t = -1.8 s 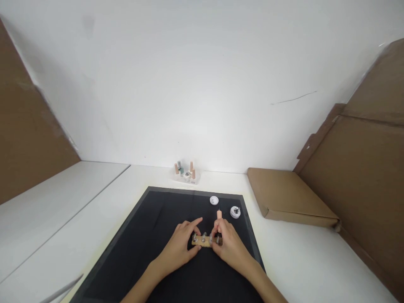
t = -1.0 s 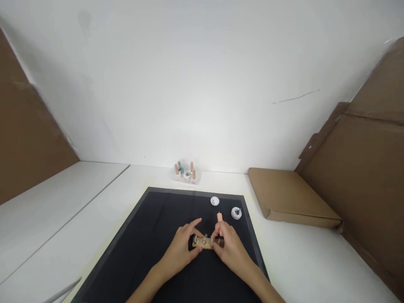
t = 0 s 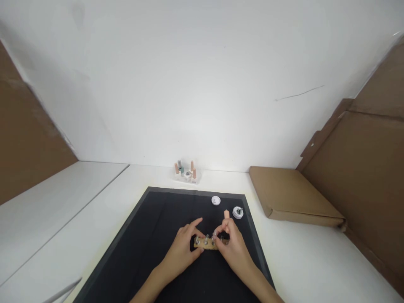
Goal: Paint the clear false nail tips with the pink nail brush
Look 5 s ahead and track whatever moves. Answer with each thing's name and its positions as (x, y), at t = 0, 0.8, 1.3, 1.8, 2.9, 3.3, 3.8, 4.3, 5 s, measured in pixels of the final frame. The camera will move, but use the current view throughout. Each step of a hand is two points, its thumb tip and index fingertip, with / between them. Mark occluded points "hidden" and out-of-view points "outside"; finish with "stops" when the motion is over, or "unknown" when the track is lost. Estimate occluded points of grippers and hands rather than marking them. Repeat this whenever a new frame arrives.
pink nail brush: (227, 215) (269, 216) (306, 168) (270, 159) (252, 163) (250, 163) (250, 164) (247, 164) (245, 165)
clear false nail tip on metal holder: (215, 237) (228, 271) (268, 203) (258, 185) (251, 187) (251, 186) stops
left hand: (212, 249)/(220, 220) (262, 256)/(260, 267) (288, 200)/(281, 207) (267, 187)/(265, 191) (262, 190)/(259, 193) (263, 187)/(258, 194) (262, 183)/(257, 192) (266, 186)/(259, 195) (267, 186)/(259, 195)
right hand: (227, 230)/(228, 224) (264, 253)/(301, 272) (298, 198)/(328, 199) (276, 180)/(284, 179) (261, 186)/(272, 180) (262, 182)/(270, 180) (262, 179)/(268, 177) (262, 180)/(268, 180) (260, 185)/(267, 179)

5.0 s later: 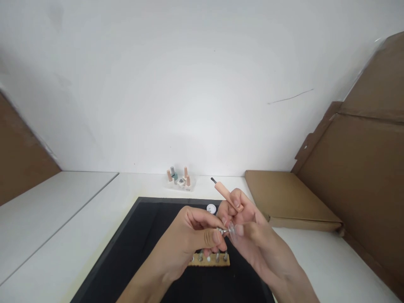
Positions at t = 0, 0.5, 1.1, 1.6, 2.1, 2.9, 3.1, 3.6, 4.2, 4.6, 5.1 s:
pink nail brush: (227, 194) (261, 183) (242, 213) (240, 214) (240, 214) (259, 203) (271, 212) (268, 218) (262, 220) (259, 223) (264, 223)
clear false nail tip on metal holder: (229, 230) (211, 217) (213, 214) (212, 214) (212, 213) (209, 214) (213, 217) (218, 229) (218, 229) (221, 231) (220, 237)
left hand: (252, 235)/(244, 241) (230, 210)/(229, 206) (235, 217)/(231, 213) (231, 215)/(231, 214) (232, 215)/(231, 213) (228, 216)/(228, 216) (230, 221)/(230, 219) (236, 228)/(233, 225) (238, 231)/(234, 229) (239, 234)/(236, 233) (239, 236)/(236, 237)
right hand: (243, 229)/(255, 213) (270, 181)/(261, 182) (253, 216)/(252, 213) (250, 218)/(250, 216) (250, 217)/(249, 215) (286, 206)/(272, 199) (293, 215)/(283, 205) (286, 202)/(281, 214) (278, 211)/(273, 218) (275, 214)/(269, 218) (278, 214)/(274, 219)

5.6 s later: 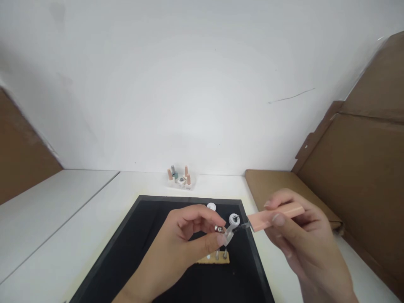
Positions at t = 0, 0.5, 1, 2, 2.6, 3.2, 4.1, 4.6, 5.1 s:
pink nail brush: (271, 217) (271, 223) (271, 228) (273, 220) (272, 218) (274, 223) stops
clear false nail tip on metal holder: (227, 235) (228, 233) (229, 231) (227, 236) (225, 234) (222, 216) (217, 210) (215, 221) (223, 227)
left hand: (243, 234)/(242, 232) (243, 233)/(242, 231) (240, 231)/(241, 229) (238, 232)/(240, 233) (239, 232)/(240, 232) (237, 219)/(237, 218) (234, 211)/(234, 213) (237, 219)/(235, 223) (243, 228)/(239, 228)
right hand: (283, 211)/(279, 214) (283, 213)/(276, 218) (284, 218)/(277, 224) (284, 208)/(280, 215) (280, 206)/(280, 213) (281, 228)/(278, 220) (275, 230)/(273, 215) (284, 224)/(278, 217) (280, 220)/(275, 216)

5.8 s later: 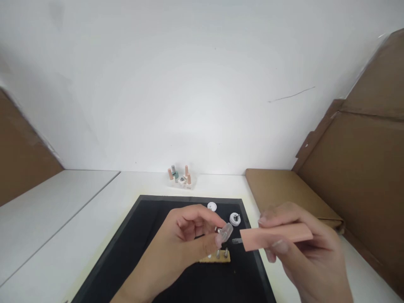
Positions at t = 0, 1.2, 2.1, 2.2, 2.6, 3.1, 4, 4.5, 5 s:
pink nail brush: (271, 237) (276, 231) (279, 220) (275, 212) (252, 206) (246, 211) (243, 211) (244, 208) (248, 199)
clear false nail tip on metal holder: (225, 233) (226, 243) (226, 243) (225, 240) (226, 241) (229, 234) (227, 233) (226, 233) (224, 233)
left hand: (246, 235)/(242, 235) (242, 241)/(242, 240) (241, 246)/(241, 245) (242, 245)/(243, 246) (246, 242)/(247, 244) (249, 238)/(247, 240) (247, 237)/(245, 237) (245, 235)/(245, 236) (242, 235)/(243, 237)
right hand: (279, 233)/(272, 230) (283, 223)/(279, 224) (287, 211)/(284, 216) (280, 204)/(279, 212) (259, 205)/(262, 214) (253, 217)/(254, 214) (250, 219)/(250, 215) (249, 210)/(251, 210) (266, 198)/(256, 196)

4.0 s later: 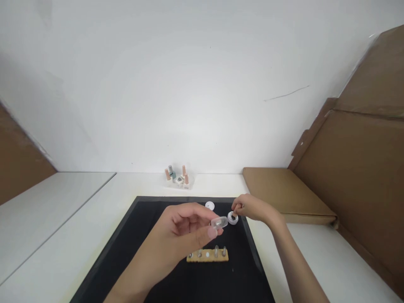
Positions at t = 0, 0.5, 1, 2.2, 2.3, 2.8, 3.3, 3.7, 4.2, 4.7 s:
pink nail brush: (239, 207) (239, 204) (241, 191) (255, 217) (256, 218) (266, 216) (262, 222) stops
clear false nail tip on metal holder: (218, 223) (218, 223) (215, 224) (220, 231) (221, 231) (215, 229) (220, 229) (223, 234) stops
left hand: (238, 225)/(237, 227) (236, 224)/(237, 226) (234, 225)/(234, 228) (234, 230)/(242, 228) (233, 230)/(242, 228) (226, 226)/(232, 224) stops
right hand: (245, 215)/(246, 211) (244, 205)/(246, 205) (258, 189)/(249, 189) (277, 219)/(264, 220) (277, 218)/(264, 220) (288, 214)/(273, 215) (276, 208)/(266, 218) (272, 207)/(268, 219) (280, 210)/(269, 218) (277, 211)/(268, 219)

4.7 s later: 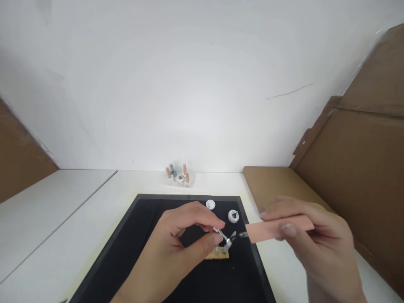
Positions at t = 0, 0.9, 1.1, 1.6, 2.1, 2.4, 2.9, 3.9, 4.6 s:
pink nail brush: (274, 230) (274, 226) (277, 229) (276, 225) (275, 225) (274, 229) (273, 227) (274, 224) (273, 211)
clear false nail tip on metal holder: (228, 239) (226, 243) (225, 239) (225, 241) (225, 239) (226, 238) (224, 238) (225, 240) (218, 243)
left hand: (232, 231)/(242, 233) (229, 234)/(241, 235) (228, 231)/(239, 233) (229, 232)/(241, 233) (228, 232)/(238, 232) (229, 232)/(239, 232) (228, 230)/(238, 231) (229, 232)/(239, 234) (226, 237)/(235, 239)
right hand: (288, 219)/(278, 226) (291, 217)/(281, 226) (294, 216)/(281, 224) (293, 215)/(283, 225) (289, 213)/(279, 222) (289, 218)/(279, 226) (285, 214)/(276, 225) (286, 212)/(278, 221) (288, 198)/(279, 212)

